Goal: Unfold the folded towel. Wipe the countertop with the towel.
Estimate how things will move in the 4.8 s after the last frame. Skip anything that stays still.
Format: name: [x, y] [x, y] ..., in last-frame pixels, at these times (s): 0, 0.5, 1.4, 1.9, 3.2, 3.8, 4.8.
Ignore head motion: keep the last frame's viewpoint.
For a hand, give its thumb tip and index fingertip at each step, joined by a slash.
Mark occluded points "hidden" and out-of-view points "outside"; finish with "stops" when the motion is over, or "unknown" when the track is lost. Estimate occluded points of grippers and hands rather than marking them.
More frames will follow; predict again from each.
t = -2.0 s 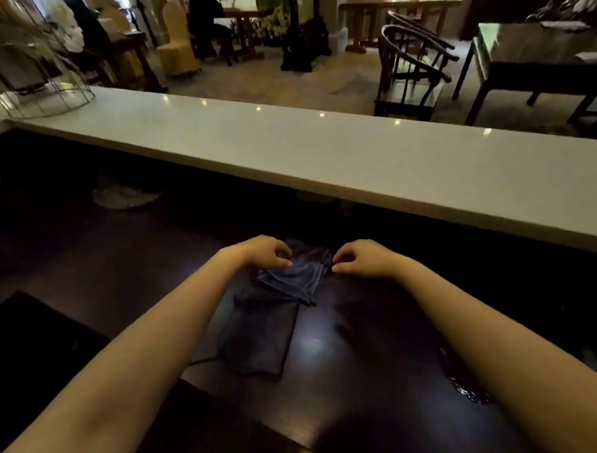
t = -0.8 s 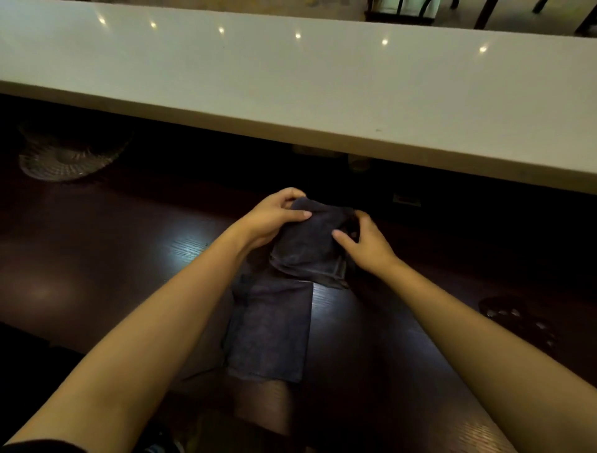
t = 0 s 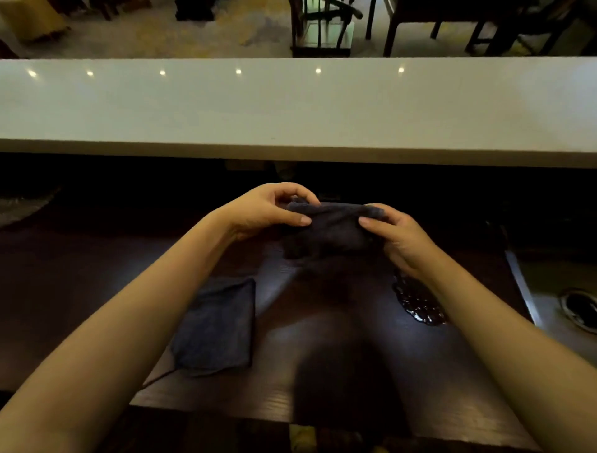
small blue-gray folded towel: [331, 229] [442, 293] [428, 301] [414, 266] [380, 256] [316, 267] [465, 358]
left hand: [309, 224]/[317, 207] [412, 267]/[414, 261] [349, 272]/[338, 248] [349, 272]/[337, 247] [322, 285]/[308, 259] [303, 365]/[289, 329] [306, 372]/[287, 334]
right hand: [359, 223]/[354, 213] [475, 274]/[469, 265] [404, 319]/[409, 275] [391, 267]/[394, 241] [354, 256]/[365, 233] [294, 275]/[297, 248] [440, 367]/[451, 335]

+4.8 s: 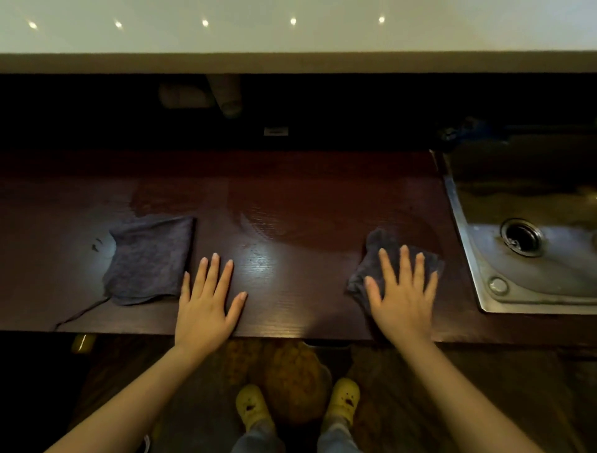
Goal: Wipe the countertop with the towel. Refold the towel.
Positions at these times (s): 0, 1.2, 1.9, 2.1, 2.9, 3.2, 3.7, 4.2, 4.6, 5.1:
small blue-gray folded towel: [394, 271] [247, 215] [330, 281] [374, 254] [412, 244] [348, 280] [245, 278] [232, 280] [200, 212] [154, 164]
left hand: [241, 292]/[226, 261] [232, 304]/[212, 272] [272, 299]/[251, 266] [294, 289]/[277, 256] [295, 289]/[278, 257] [292, 287]/[280, 254] [214, 258]/[204, 235] [206, 249]/[204, 239] [174, 197]/[167, 191] [121, 150]/[122, 137]
right hand: [369, 279]/[384, 254] [223, 228]/[227, 199] [313, 292]/[316, 260] [355, 260]/[361, 233] [391, 248]/[404, 222] [322, 289]/[341, 259] [213, 296]/[226, 255] [236, 256]/[229, 225] [214, 185]/[218, 177] [174, 147]/[173, 144]

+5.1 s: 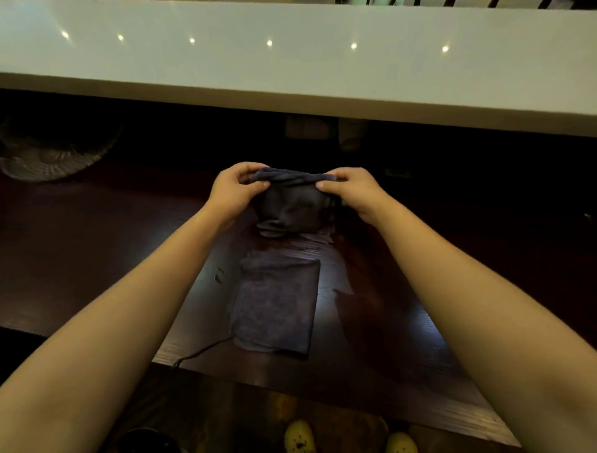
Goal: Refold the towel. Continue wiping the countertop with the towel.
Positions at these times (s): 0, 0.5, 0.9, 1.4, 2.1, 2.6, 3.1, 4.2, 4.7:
small blue-gray folded towel: [294, 202] [296, 221] stops
purple-gray towel with loose thread: [275, 304] [275, 301] [301, 317] [362, 303] [363, 212] [379, 278] [434, 307] [499, 339] [547, 363]
left hand: [266, 185]/[266, 171] [275, 265]/[259, 223] [295, 281]/[294, 274] [308, 246]/[315, 223] [322, 275]/[313, 249] [317, 276]/[313, 250] [341, 285]/[330, 255] [355, 285]/[344, 255] [351, 283]/[343, 255]
right hand: [317, 187]/[316, 184] [304, 248]/[305, 238] [329, 281]/[329, 275] [333, 317]/[340, 275] [338, 214]/[338, 193] [357, 290]/[355, 258] [407, 322]/[406, 286] [465, 346]/[476, 312] [518, 369]/[527, 332]

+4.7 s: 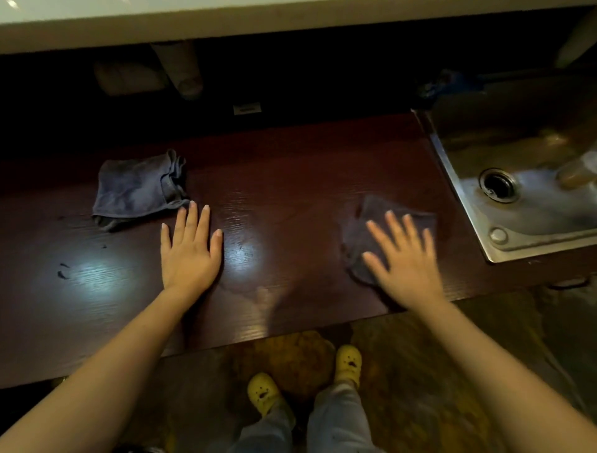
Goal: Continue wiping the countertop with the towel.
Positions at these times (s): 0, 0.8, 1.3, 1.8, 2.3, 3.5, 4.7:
purple-gray towel with loose thread: [388, 243] [269, 292] [243, 189] [235, 194] [333, 150] [386, 226] [306, 288]
left hand: [216, 232]/[203, 207] [193, 250]/[181, 223] [190, 253]/[178, 227] [191, 248]/[175, 224] [254, 218]/[232, 196] [255, 218]/[233, 197] [287, 246]/[284, 221]
right hand: [368, 257]/[374, 224] [245, 317]/[242, 273] [216, 206]/[219, 174] [209, 208]/[211, 178] [311, 157]/[318, 133] [367, 243]/[369, 210] [294, 286]/[296, 248]

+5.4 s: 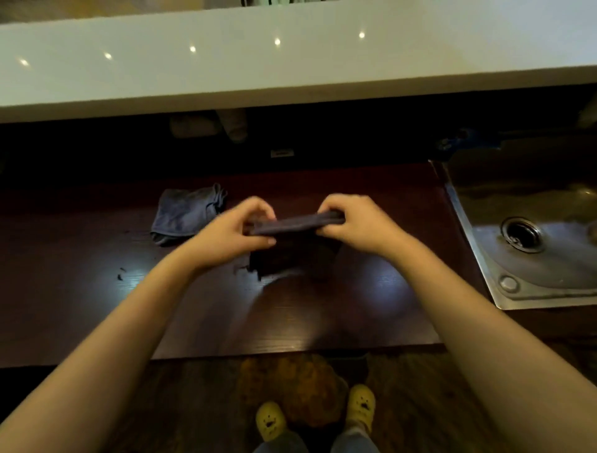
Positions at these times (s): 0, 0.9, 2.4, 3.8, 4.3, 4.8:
purple-gray towel with loose thread: [293, 241] [270, 251] [260, 224] [416, 219] [413, 230] [419, 292]
left hand: [275, 243]/[275, 222] [216, 260]/[208, 238] [216, 260]/[208, 237] [325, 254]/[317, 230] [326, 255]/[316, 230] [399, 271]/[387, 244]
right hand: [318, 230]/[317, 219] [238, 255]/[239, 228] [235, 226]/[236, 203] [391, 215]/[395, 193] [389, 228]/[391, 204] [439, 272]/[436, 243]

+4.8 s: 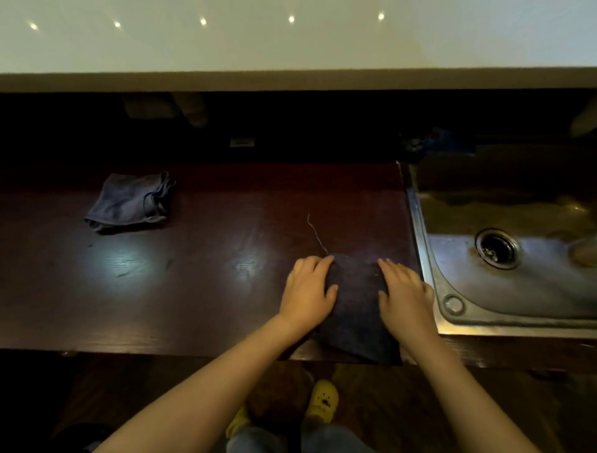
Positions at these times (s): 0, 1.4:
purple-gray towel with loose thread: [357, 305] [114, 277]
left hand: [335, 282]/[329, 251] [79, 237]/[79, 244]
right hand: [379, 286]/[381, 254] [177, 233]/[181, 231]

